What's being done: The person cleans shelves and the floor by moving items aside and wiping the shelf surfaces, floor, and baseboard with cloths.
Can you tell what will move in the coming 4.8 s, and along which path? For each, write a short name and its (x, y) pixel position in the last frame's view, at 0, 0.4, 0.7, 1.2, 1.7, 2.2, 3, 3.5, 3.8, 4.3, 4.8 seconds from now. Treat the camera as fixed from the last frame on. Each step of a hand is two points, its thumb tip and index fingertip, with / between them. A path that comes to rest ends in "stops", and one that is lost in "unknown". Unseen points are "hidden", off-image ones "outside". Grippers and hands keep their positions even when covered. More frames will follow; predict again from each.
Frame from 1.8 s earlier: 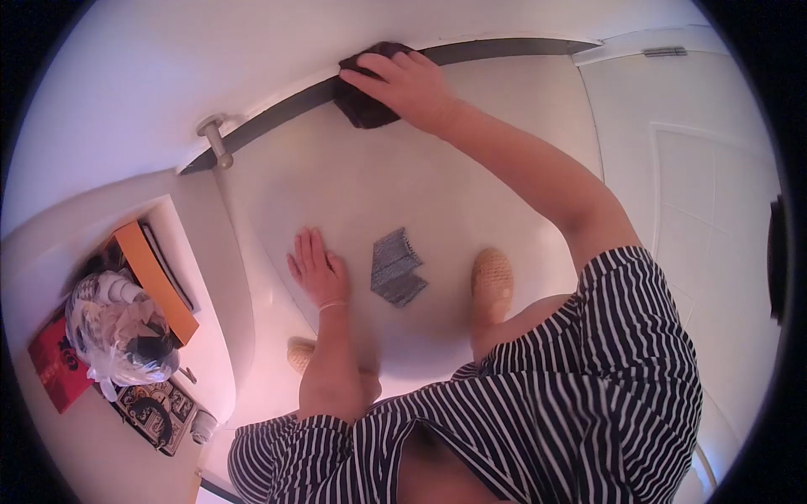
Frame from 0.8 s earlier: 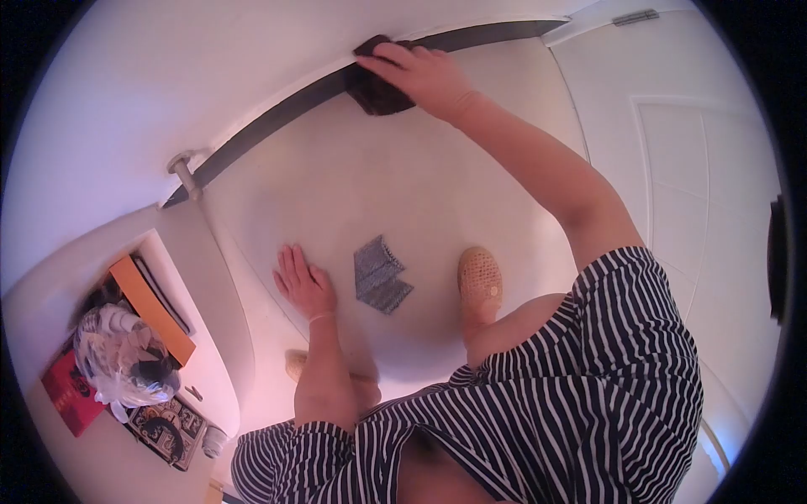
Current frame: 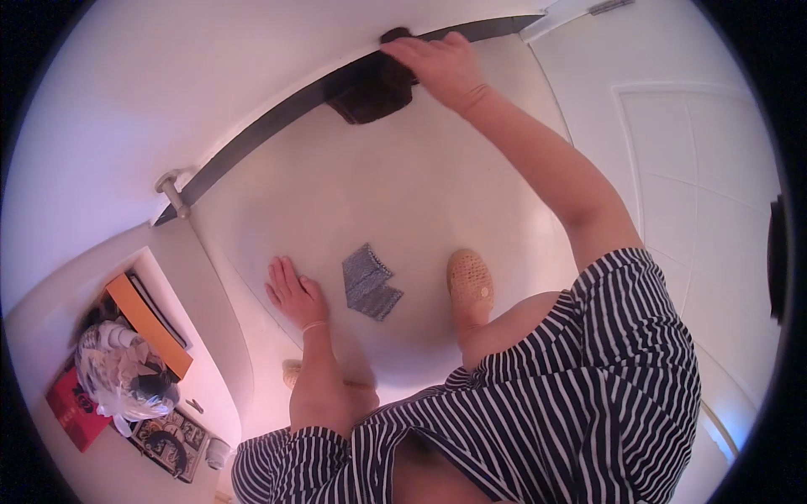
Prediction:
dark brown cloth: (376, 86) (421, 70) (401, 78) (479, 58) (492, 57) (482, 64) (292, 134) (444, 99) (420, 80) (488, 96) (547, 252)
right hand: (419, 61)/(388, 47) (477, 37)/(463, 23) (421, 61)/(403, 53) (552, 37)/(544, 24) (525, 42)/(518, 29) (509, 39)/(506, 29) (244, 179)/(230, 180) (495, 84)/(498, 77) (389, 79)/(429, 55) (467, 103)/(481, 71) (533, 254)/(549, 239)

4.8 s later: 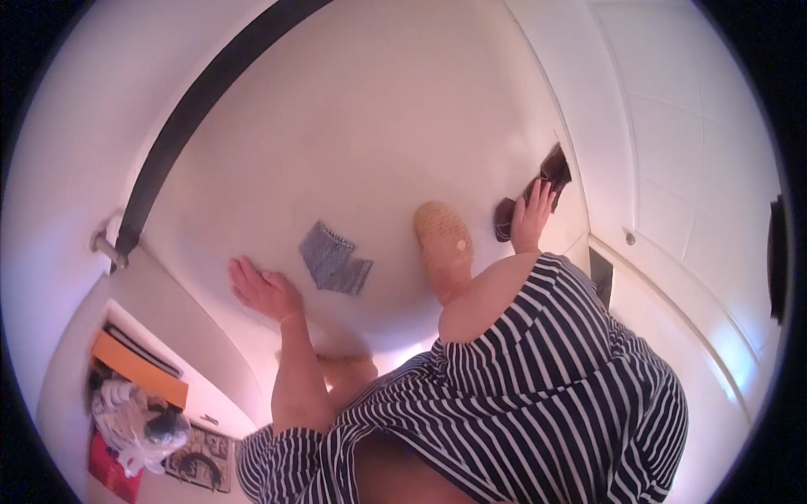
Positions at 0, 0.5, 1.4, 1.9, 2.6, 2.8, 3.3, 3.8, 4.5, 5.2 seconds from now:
dark brown cloth: (535, 192) (300, 143) (247, 167) (227, 239) (316, 170) (222, 205) (305, 321) (365, 337) (252, 354) (404, 328)
left hand: (264, 270)/(240, 257) (267, 275)/(243, 260) (324, 329)/(286, 349) (325, 330)/(284, 353) (301, 371)/(301, 378) (300, 372)/(301, 380) (301, 372)/(301, 380) (302, 373)/(302, 381) (312, 378)/(297, 384) (311, 383)/(296, 387)
right hand: (518, 195)/(535, 176) (308, 201)/(280, 172) (225, 213)/(188, 191) (228, 271)/(195, 272) (303, 225)/(271, 201) (210, 247)/(177, 234) (341, 351)/(310, 354) (373, 333)/(354, 342) (257, 361)/(245, 369) (416, 343)/(387, 359)

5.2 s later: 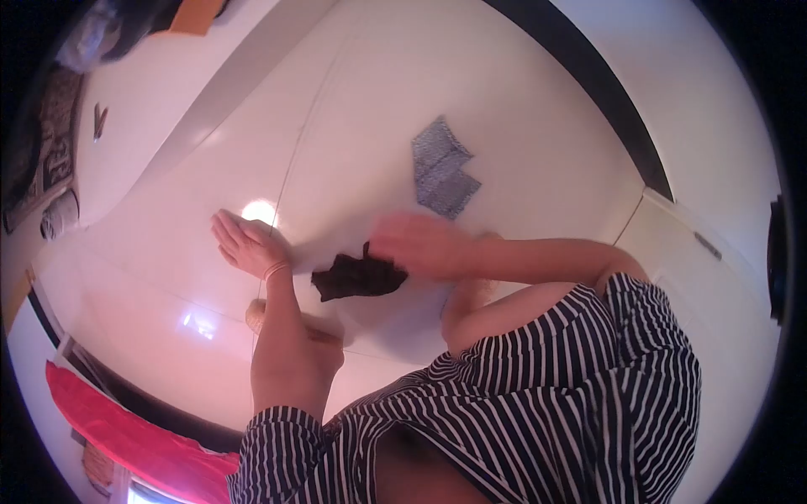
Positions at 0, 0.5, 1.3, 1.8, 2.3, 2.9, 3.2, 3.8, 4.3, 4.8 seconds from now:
blue-gray scouring cloth: (443, 168) (434, 149) (480, 57) (479, 52) (461, 34) (538, 76) (475, 24) (556, 103) outside (342, 18)
left hand: (243, 222)/(221, 211) (231, 200)/(217, 202) (252, 187)/(228, 197) stops
right hand: (405, 276)/(376, 262) (415, 199)/(413, 161) (463, 74)/(462, 52) (462, 65)/(465, 47) (434, 58)/(440, 31) (508, 92)/(519, 82) (451, 52)/(455, 27) (552, 96)/(564, 84) (353, 5)/outside (339, 28)/(337, 13)

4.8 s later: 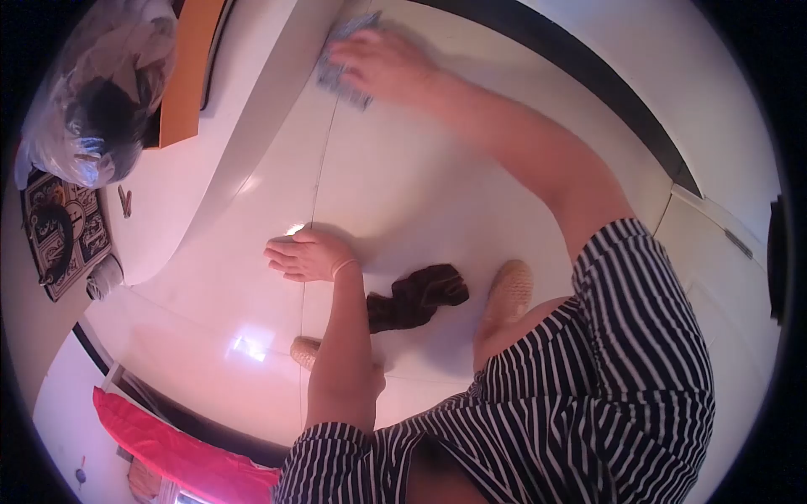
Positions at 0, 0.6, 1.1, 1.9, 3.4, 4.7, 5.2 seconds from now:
blue-gray scouring cloth: (347, 60) (333, 61) (322, 85) (359, 49) (374, 27) (392, 68) (405, 141)
right hand: (346, 70)/(341, 51) (335, 93)/(322, 87) (333, 111)/(321, 100) (366, 71)/(350, 63) (389, 42)/(371, 31) (403, 83)/(382, 66) (418, 151)/(397, 142)

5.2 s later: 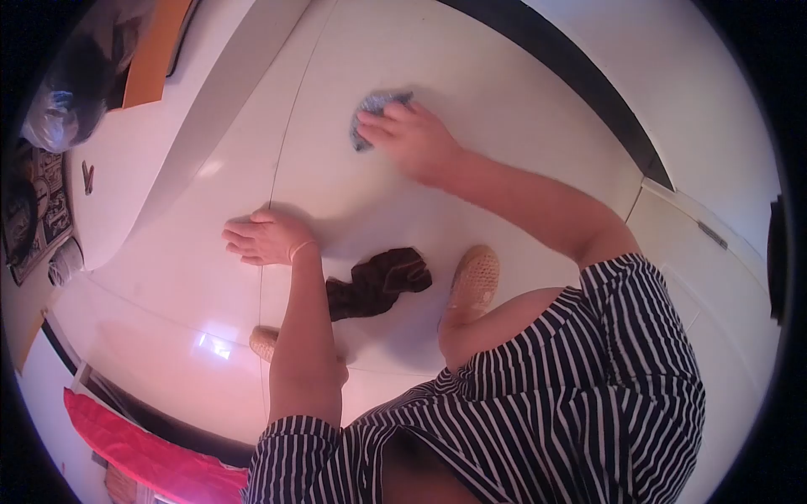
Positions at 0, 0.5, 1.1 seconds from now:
blue-gray scouring cloth: (376, 116) (389, 110) (416, 76)
right hand: (389, 127)/(367, 117) (401, 124)/(380, 112) (421, 100)/(403, 87)

